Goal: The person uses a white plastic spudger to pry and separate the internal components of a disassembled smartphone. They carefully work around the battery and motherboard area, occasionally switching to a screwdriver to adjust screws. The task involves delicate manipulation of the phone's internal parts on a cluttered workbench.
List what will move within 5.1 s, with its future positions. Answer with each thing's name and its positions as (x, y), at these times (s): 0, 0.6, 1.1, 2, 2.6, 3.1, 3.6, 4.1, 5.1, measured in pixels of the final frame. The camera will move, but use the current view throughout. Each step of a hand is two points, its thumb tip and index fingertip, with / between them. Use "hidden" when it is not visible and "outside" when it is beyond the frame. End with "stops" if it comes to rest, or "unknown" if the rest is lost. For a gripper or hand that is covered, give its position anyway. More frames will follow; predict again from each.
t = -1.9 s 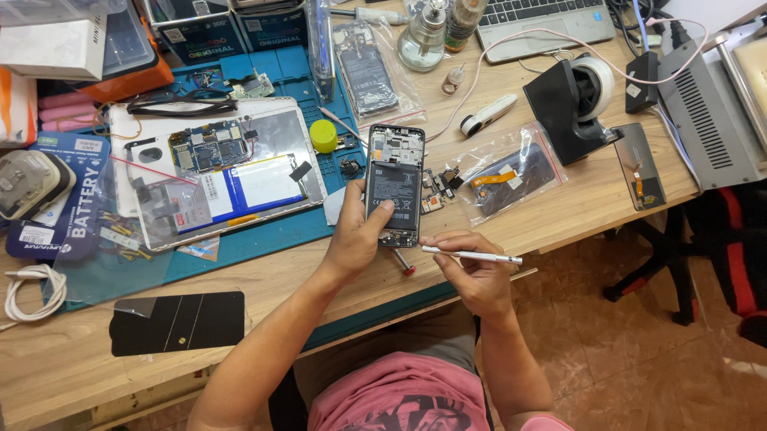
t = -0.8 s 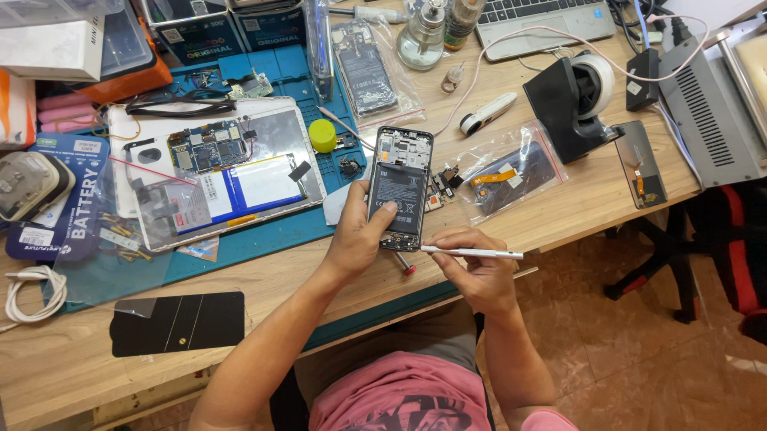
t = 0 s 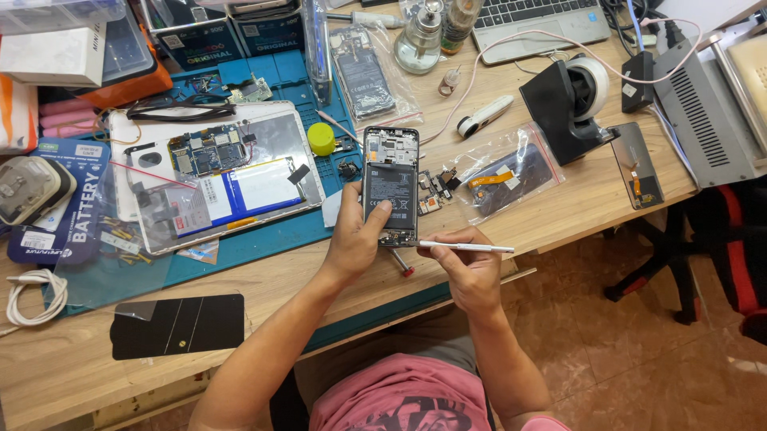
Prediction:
opened smartphone with exposed battery: (391, 187) (391, 187) (373, 190) (367, 273) (358, 269) stops
slim white-silver pry tool: (465, 247) (458, 243) (474, 242) (409, 175) (396, 175) (426, 213) (406, 225) (404, 224) (400, 219)
left hand: (387, 201)/(383, 187) (388, 200)/(384, 187) (394, 209)/(380, 185) (350, 266)/(336, 225) (352, 256)/(318, 213) (351, 255)/(327, 212) (350, 256)/(324, 213) stops
right hand: (435, 247)/(437, 240) (439, 247)/(441, 240) (449, 241)/(453, 231) (389, 205)/(383, 196) (373, 187)/(371, 182) (389, 220)/(389, 207) (380, 228)/(383, 218) (379, 227)/(383, 216) (382, 221)/(385, 212)

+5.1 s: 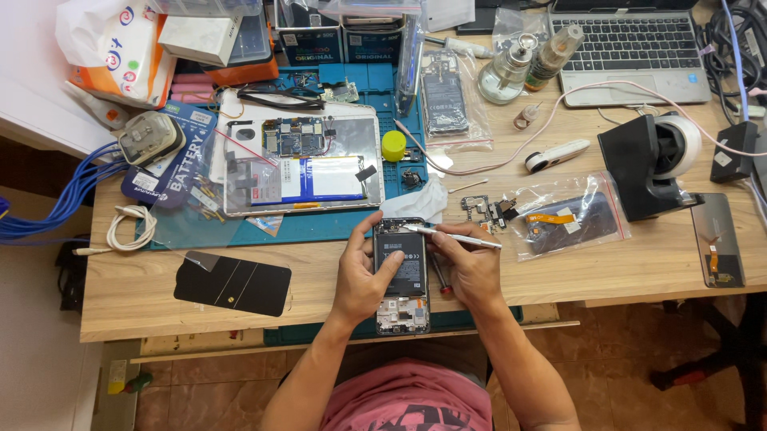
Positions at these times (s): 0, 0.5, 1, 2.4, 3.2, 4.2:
slim white-silver pry tool: (453, 236) (451, 235) (452, 234) (453, 236) (457, 238) (461, 251)
right hand: (435, 234)/(439, 226) (438, 233)/(440, 226) (437, 233)/(439, 226) (440, 231)/(441, 226) (433, 238)/(435, 227) (460, 271)/(465, 248)

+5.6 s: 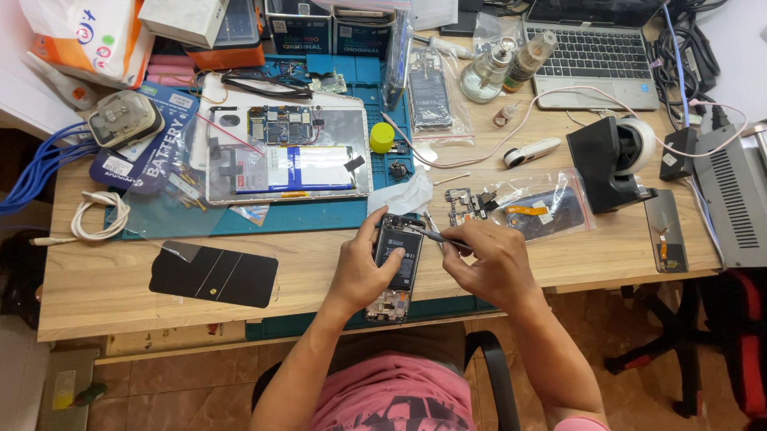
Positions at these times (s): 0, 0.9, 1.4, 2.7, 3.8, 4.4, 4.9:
opened smartphone with exposed battery: (394, 268) (396, 269) (397, 269) (398, 268) (398, 269) (398, 305) (417, 341)
gray precision screwdriver with red cap: (446, 241) (432, 232) (433, 231) (437, 230) (434, 226) (499, 240) (490, 251)
left hand: (400, 251)/(388, 206) (401, 250)/(391, 207) (402, 250)/(390, 208) (402, 251)/(392, 209) (402, 251)/(392, 209) (405, 279)/(398, 236) (418, 317)/(401, 275)
right hand: (446, 241)/(441, 238) (431, 237)/(433, 231) (434, 230)/(436, 232) (441, 232)/(439, 230) (435, 228)/(434, 229) (485, 240)/(489, 230) (491, 256)/(498, 250)

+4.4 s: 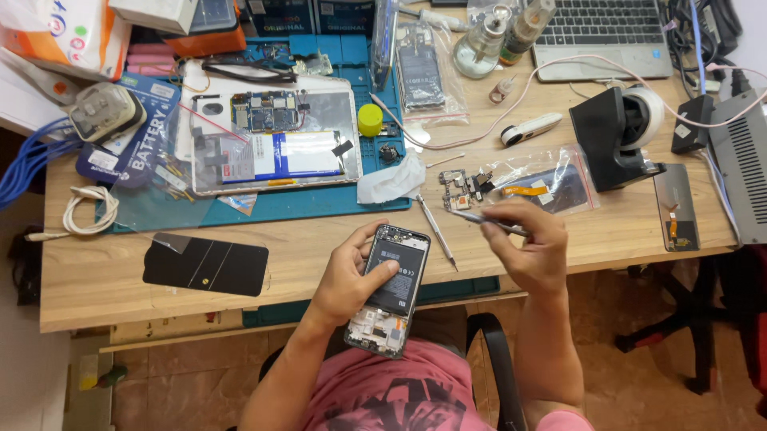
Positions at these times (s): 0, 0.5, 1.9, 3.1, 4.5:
opened smartphone with exposed battery: (388, 291) (408, 326) (407, 326) (379, 263) (368, 248)
gray precision screwdriver with red cap: (489, 223) (485, 233) (488, 233) (453, 248) (434, 248)
left hand: (395, 265)/(388, 221) (408, 303)/(392, 261) (410, 304)/(392, 262) (389, 256)/(387, 219) (399, 274)/(393, 224)
right hand: (475, 222)/(478, 212) (487, 238)/(494, 232) (494, 240)/(496, 229) (452, 248)/(453, 249) (434, 247)/(439, 250)

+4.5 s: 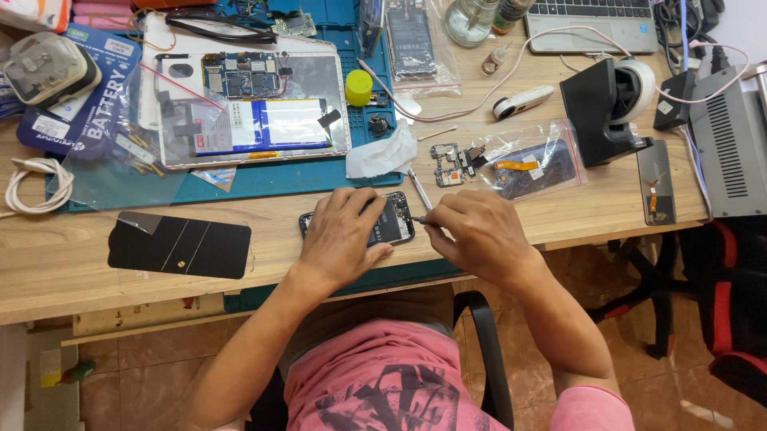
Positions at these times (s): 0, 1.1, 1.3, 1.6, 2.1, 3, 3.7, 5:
right hand: (428, 221)/(434, 224) (426, 217)/(439, 220) (427, 215)/(438, 220) (425, 215)/(438, 220) (426, 216)/(437, 219) (426, 217)/(433, 217) (427, 216)/(431, 218) (413, 221)/(400, 210)

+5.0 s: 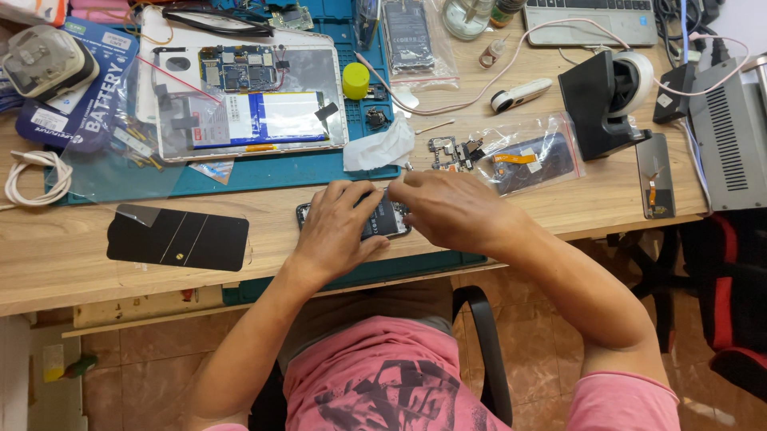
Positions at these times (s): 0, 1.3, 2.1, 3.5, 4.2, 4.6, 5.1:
opened smartphone with exposed battery: (354, 217) (353, 216) (355, 216) (407, 313) (408, 311) (406, 317) (412, 320)
gray precision screwdriver with red cap: hidden (424, 208) (411, 208) (466, 200) (458, 200) (457, 199) (465, 194)
left hand: (383, 242)/(382, 191) (387, 244)/(380, 191) (386, 244)/(381, 192) (400, 277)/(387, 246) (401, 279)/(388, 248) (399, 280)/(388, 250) (411, 292)/(397, 254)
right hand: (409, 212)/(397, 202) (428, 210)/(429, 209) (410, 215)/(413, 201) (465, 207)/(469, 190) (455, 204)/(462, 194) (456, 208)/(468, 193) (443, 261)/(441, 250)

